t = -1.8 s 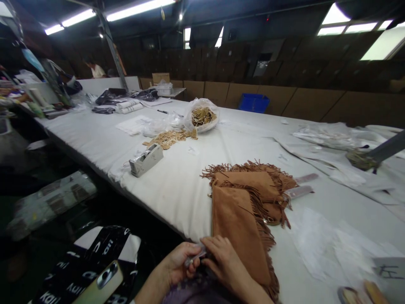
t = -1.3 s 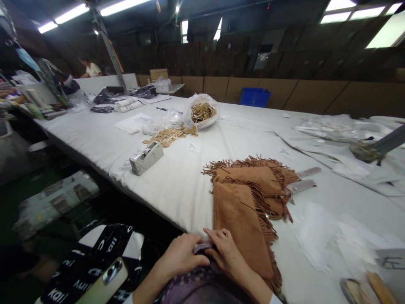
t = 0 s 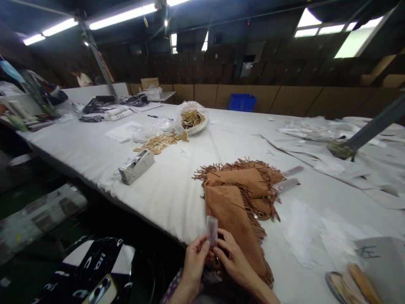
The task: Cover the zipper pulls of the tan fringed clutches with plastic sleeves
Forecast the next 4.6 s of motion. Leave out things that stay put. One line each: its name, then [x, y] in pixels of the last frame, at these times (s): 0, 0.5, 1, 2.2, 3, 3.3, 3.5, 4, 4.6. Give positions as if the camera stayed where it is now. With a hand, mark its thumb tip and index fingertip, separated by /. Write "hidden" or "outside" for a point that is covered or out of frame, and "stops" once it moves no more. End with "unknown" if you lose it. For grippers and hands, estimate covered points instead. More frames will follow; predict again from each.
clear plastic sleeve: [212, 231] [214, 234] [214, 238] [212, 243] [212, 239] [213, 239] [212, 239] [215, 239] [217, 234]
left hand: [209, 241]/[211, 237] [208, 243]/[209, 250] [210, 247]/[207, 240] [206, 250]/[206, 261] [209, 248]/[209, 257] [207, 249]/[207, 247] [209, 248]/[208, 250] [206, 261]/[213, 247] [209, 243]/[212, 239]
right hand: [214, 247]/[206, 242] [214, 244]/[212, 243] [212, 245]/[214, 253] [214, 254]/[213, 258] [214, 250]/[214, 253] [213, 248]/[214, 254] [213, 247]/[213, 253] [215, 245]/[214, 250] [211, 233]/[213, 242]

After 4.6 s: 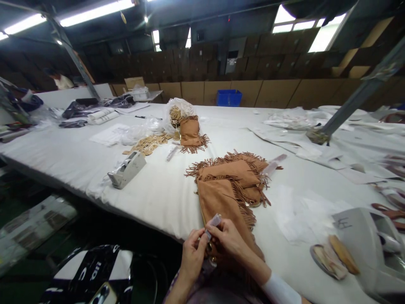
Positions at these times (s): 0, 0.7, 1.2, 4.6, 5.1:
left hand: [206, 235]/[209, 231] [207, 232]/[208, 237] [206, 233]/[205, 245] unknown
right hand: [207, 225]/[209, 234] [205, 223]/[208, 230] [205, 228]/[207, 234] outside/[388, 262] [381, 278]/[374, 288]

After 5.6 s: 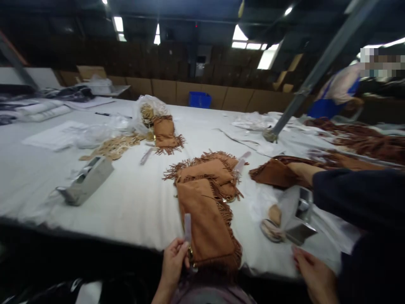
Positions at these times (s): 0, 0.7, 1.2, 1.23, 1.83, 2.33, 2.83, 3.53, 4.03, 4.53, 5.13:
clear plastic sleeve: [188, 229] [184, 228] [184, 227] [185, 226] [188, 227] [183, 227] [176, 226] [179, 227] [182, 225] stops
left hand: [188, 242]/[187, 247] [184, 241]/[185, 245] [183, 241]/[185, 245] [183, 242]/[186, 245] [183, 237]/[181, 242] [184, 241]/[188, 246] [177, 238]/[182, 240] [176, 240]/[182, 246] [184, 241]/[183, 234] [177, 239]/[181, 240] [179, 236]/[180, 242]
right hand: [280, 238]/[280, 243] [184, 242]/[188, 252] [187, 239]/[187, 241] [187, 239]/[187, 242] [183, 241]/[188, 247] [185, 241]/[189, 243] [191, 218]/[185, 220] [178, 239]/[178, 237] [180, 237]/[183, 235] [176, 233]/[182, 234] [183, 228]/[180, 230]

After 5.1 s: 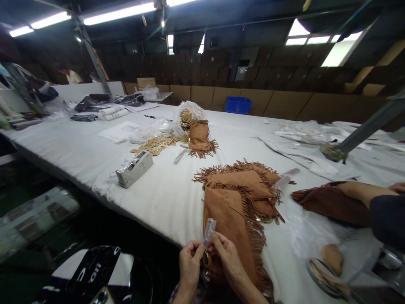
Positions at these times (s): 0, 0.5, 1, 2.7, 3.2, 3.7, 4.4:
left hand: [205, 242]/[206, 249] [198, 243]/[198, 240] [206, 247]/[211, 245] unknown
right hand: [211, 235]/[207, 237] [207, 238]/[205, 243] [210, 240]/[207, 242] outside [329, 288]/[322, 290] [209, 248]/[210, 260] [207, 244]/[208, 252]

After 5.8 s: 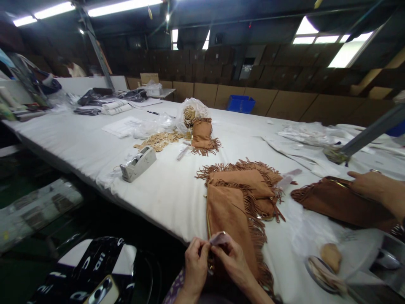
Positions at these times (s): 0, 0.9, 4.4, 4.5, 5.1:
tan fringed clutch: [239, 180] [239, 180] [227, 218] [218, 218] [222, 235]
clear plastic sleeve: [218, 240] [216, 231] [188, 175] stops
left hand: [207, 241]/[209, 244] [208, 249]/[212, 248] unknown
right hand: [212, 244]/[212, 244] [209, 239]/[211, 242] [264, 222]/[258, 216] [254, 227]/[251, 214] [247, 226]/[246, 218]

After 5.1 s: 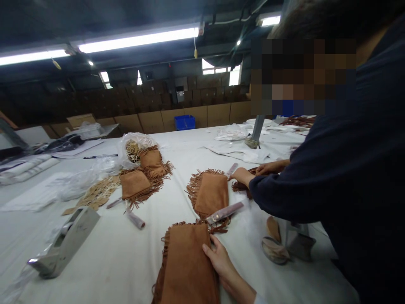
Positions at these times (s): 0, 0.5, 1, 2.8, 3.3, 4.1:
tan fringed clutch: [188, 269] [193, 261] [194, 257] [163, 264] [159, 247] [152, 248]
clear plastic sleeve: [225, 213] [225, 213] [217, 209] [239, 279] outside outside
right hand: [202, 244]/[204, 233] [204, 243]/[198, 228] [208, 251]/[196, 238] [231, 266]/[234, 272] [221, 296]/[222, 297] outside

